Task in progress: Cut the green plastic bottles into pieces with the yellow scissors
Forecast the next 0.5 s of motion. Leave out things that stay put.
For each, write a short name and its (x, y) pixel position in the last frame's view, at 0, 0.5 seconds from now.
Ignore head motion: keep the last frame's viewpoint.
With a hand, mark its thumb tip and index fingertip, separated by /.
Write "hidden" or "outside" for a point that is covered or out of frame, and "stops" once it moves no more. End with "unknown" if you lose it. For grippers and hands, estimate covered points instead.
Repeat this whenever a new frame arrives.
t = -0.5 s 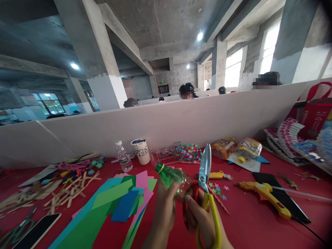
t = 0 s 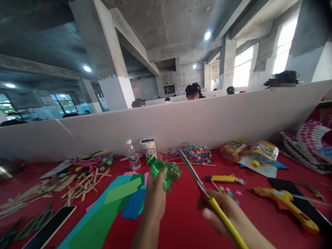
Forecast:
green plastic bottle top: (165, 171) (149, 170)
yellow-handled scissors: (209, 198) (202, 227)
left hand: (166, 167)/(165, 164) (149, 163)/(151, 161)
right hand: (200, 214)/(204, 212) (217, 235)/(210, 225)

